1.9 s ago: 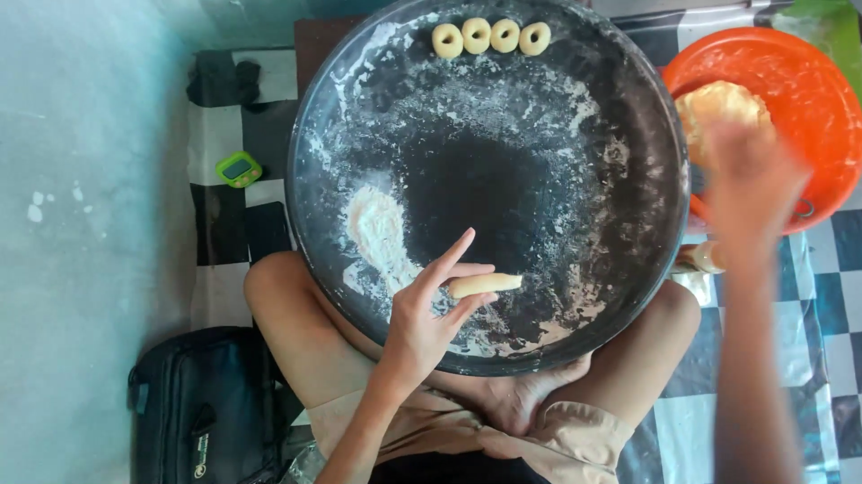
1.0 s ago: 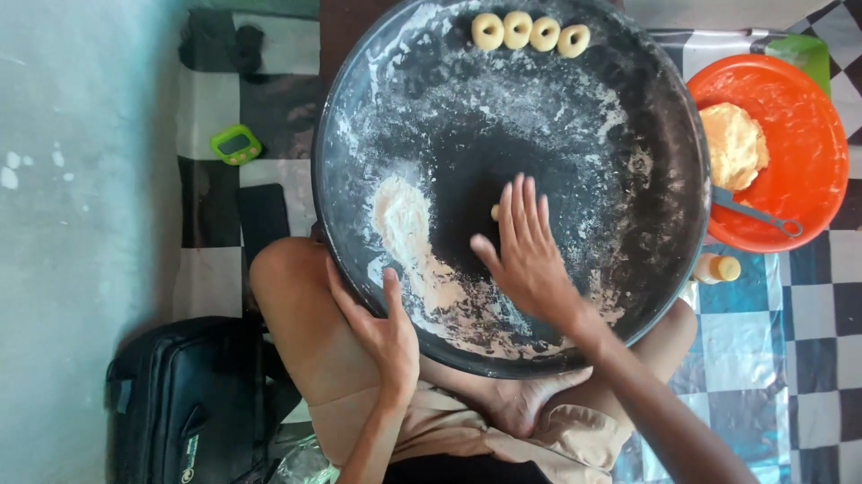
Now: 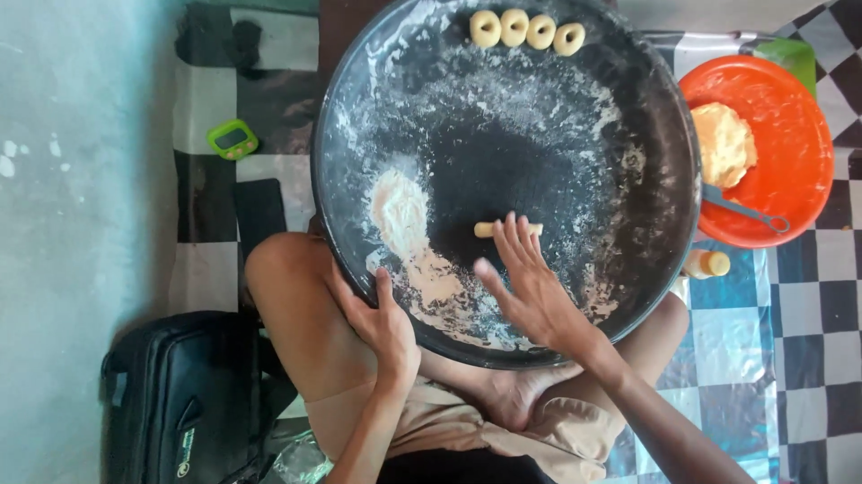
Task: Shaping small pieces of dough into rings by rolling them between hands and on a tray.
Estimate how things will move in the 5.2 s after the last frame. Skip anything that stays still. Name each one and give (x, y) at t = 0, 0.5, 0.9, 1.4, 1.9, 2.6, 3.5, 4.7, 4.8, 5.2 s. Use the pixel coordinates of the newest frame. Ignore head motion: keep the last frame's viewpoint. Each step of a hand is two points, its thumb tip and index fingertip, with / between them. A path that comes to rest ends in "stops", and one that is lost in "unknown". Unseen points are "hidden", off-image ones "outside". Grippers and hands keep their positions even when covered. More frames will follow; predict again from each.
small piece of pale dough: (508, 230) (509, 137) (490, 203) (498, 188) (511, 165) (494, 176) (495, 234) (526, 300) (526, 297) (531, 304)
left hand: (382, 264)/(334, 248) (380, 253)/(339, 238) (375, 259)/(332, 244) (385, 260)/(336, 244) (380, 263)/(339, 244) (378, 261)/(331, 247) (380, 266)/(339, 252) (526, 336)/(519, 291) (520, 331)/(515, 294) (530, 351)/(521, 302)
right hand: (468, 272)/(495, 222) (448, 77)/(484, 32) (441, 225)/(486, 171) (436, 190)/(485, 140) (446, 118)/(500, 77) (428, 174)/(478, 129) (481, 243)/(479, 224) (551, 293)/(521, 271) (538, 314)/(524, 272) (550, 298)/(544, 277)

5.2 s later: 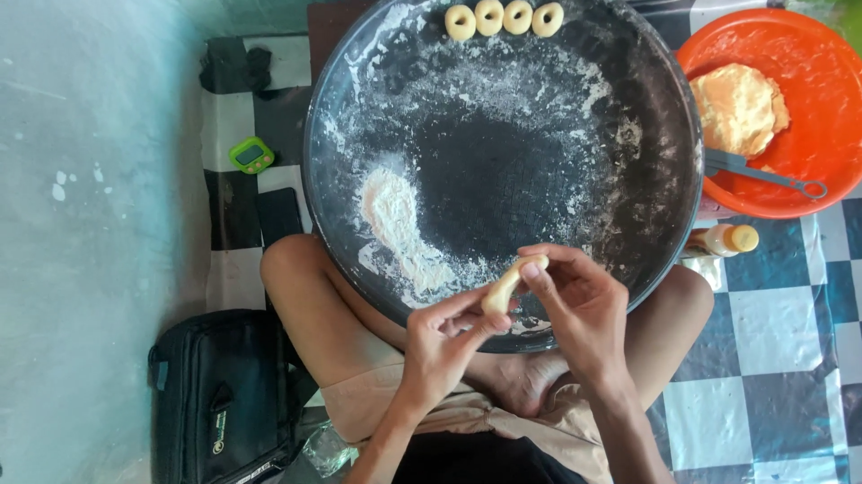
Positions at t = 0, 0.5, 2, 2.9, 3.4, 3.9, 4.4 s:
small piece of pale dough: (509, 282) (475, 271) (482, 309) (494, 318) (500, 324) (485, 302) (494, 307)
left hand: (507, 328)/(501, 282) (478, 299)/(476, 266) (480, 320)/(481, 295) (491, 343)/(485, 301) (492, 349)/(482, 318) (481, 330)/(472, 308) (489, 335)/(485, 312)
right hand: (525, 275)/(522, 256) (489, 327)/(483, 285) (493, 343)/(489, 316) (502, 349)/(498, 317) (513, 356)/(513, 324) (495, 340)/(498, 319) (506, 334)/(519, 325)

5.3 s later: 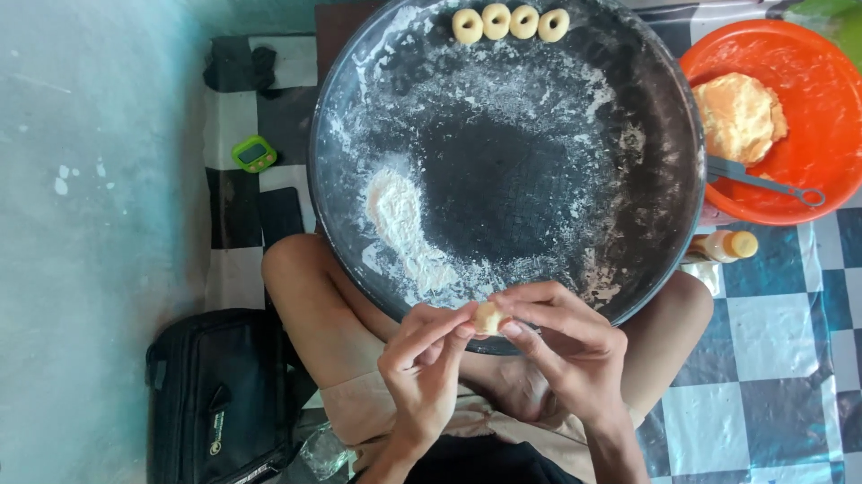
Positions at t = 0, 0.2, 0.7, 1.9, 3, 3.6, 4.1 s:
small piece of pale dough: (488, 317) (488, 327) (493, 336) (488, 226) (485, 209) (488, 200) (490, 193)
left hand: (476, 332)/(473, 309) (492, 344)/(471, 307) (485, 340)/(485, 319) (398, 283)/(337, 261) (382, 253)/(339, 238) (392, 264)/(352, 243) (382, 250)/(343, 246)
right hand: (506, 333)/(502, 306) (513, 327)/(505, 305) (508, 332)/(501, 316) (507, 243)/(485, 221) (444, 231)/(481, 171) (442, 109)/(478, 61) (434, 216)/(468, 154)

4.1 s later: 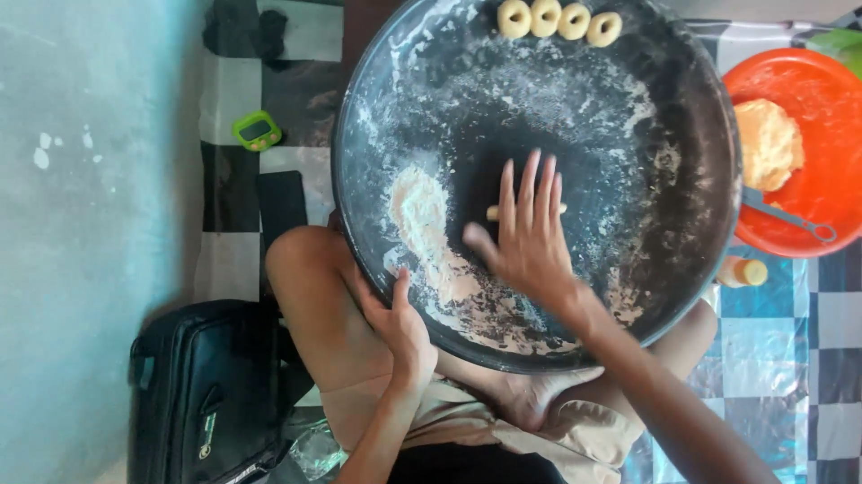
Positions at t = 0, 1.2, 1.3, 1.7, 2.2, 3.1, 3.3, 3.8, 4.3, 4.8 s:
small piece of pale dough: (527, 211) (541, 188) (532, 208) (531, 233) (540, 156) (519, 203) (517, 153) (521, 225) (522, 185) (523, 172)
left hand: (406, 263)/(360, 252) (412, 280)/(369, 256) (415, 273)/(359, 255) (417, 272)/(359, 257) (414, 279)/(380, 251) (415, 268)/(357, 254) (418, 267)/(360, 252) (409, 272)/(363, 252) (419, 278)/(365, 251) (409, 285)/(366, 257)
right hand: (463, 230)/(505, 166) (477, 174)/(513, 113) (471, 215)/(506, 153) (466, 267)/(503, 204) (485, 105)/(521, 52) (498, 187)/(527, 141) (503, 103)/(537, 57) (479, 259)/(509, 195) (442, 186)/(488, 131) (441, 165)/(485, 104)

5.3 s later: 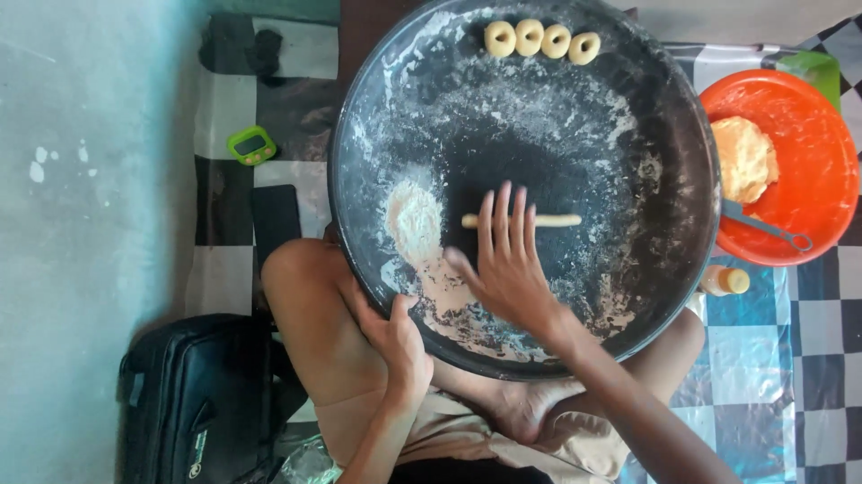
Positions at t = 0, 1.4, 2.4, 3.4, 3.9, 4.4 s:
small piece of pale dough: (521, 221) (545, 284) (578, 346) (577, 346) (528, 333) (555, 380)
left hand: (416, 290)/(360, 266) (451, 358)/(422, 313) (568, 371)/(597, 367) (553, 376)/(578, 381) (508, 349)/(537, 337) (545, 385)/(551, 417)
right hand: (444, 255)/(483, 198) (561, 283)/(554, 261) (613, 348)/(585, 312) (597, 348)/(595, 314) (531, 399)/(529, 370) (565, 382)/(533, 361)

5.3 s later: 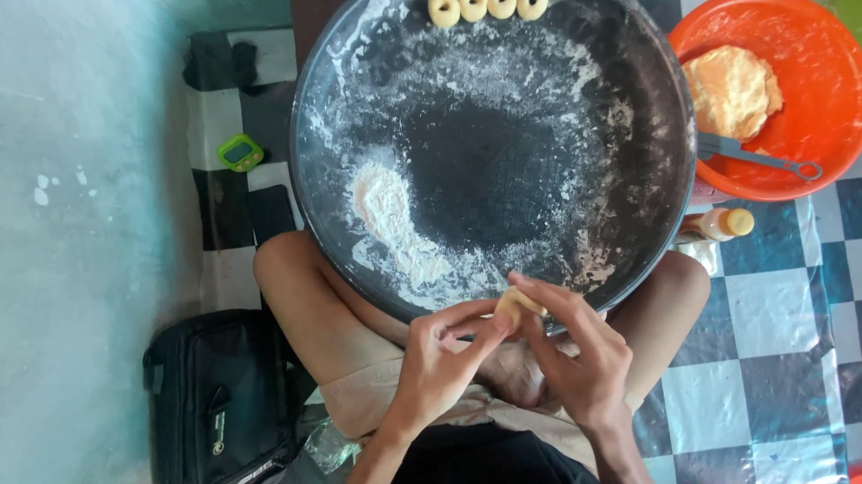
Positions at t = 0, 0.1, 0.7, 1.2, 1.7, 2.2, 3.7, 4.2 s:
small piece of pale dough: (515, 307) (508, 310) (506, 317) (500, 319) (509, 312) (500, 303) (506, 331) (505, 341)
left hand: (507, 330)/(510, 309) (502, 325)/(505, 304) (492, 331)/(500, 301) (498, 342)/(494, 300) (496, 333)/(494, 304) (496, 344)/(485, 323) (496, 340)/(496, 323) (497, 377)/(489, 340)
right hand: (521, 324)/(521, 286) (513, 322)/(514, 285) (524, 336)/(518, 300) (512, 343)/(504, 308) (511, 332)/(524, 309) (515, 332)/(530, 327) (514, 348)/(520, 333) (521, 347)/(523, 330)

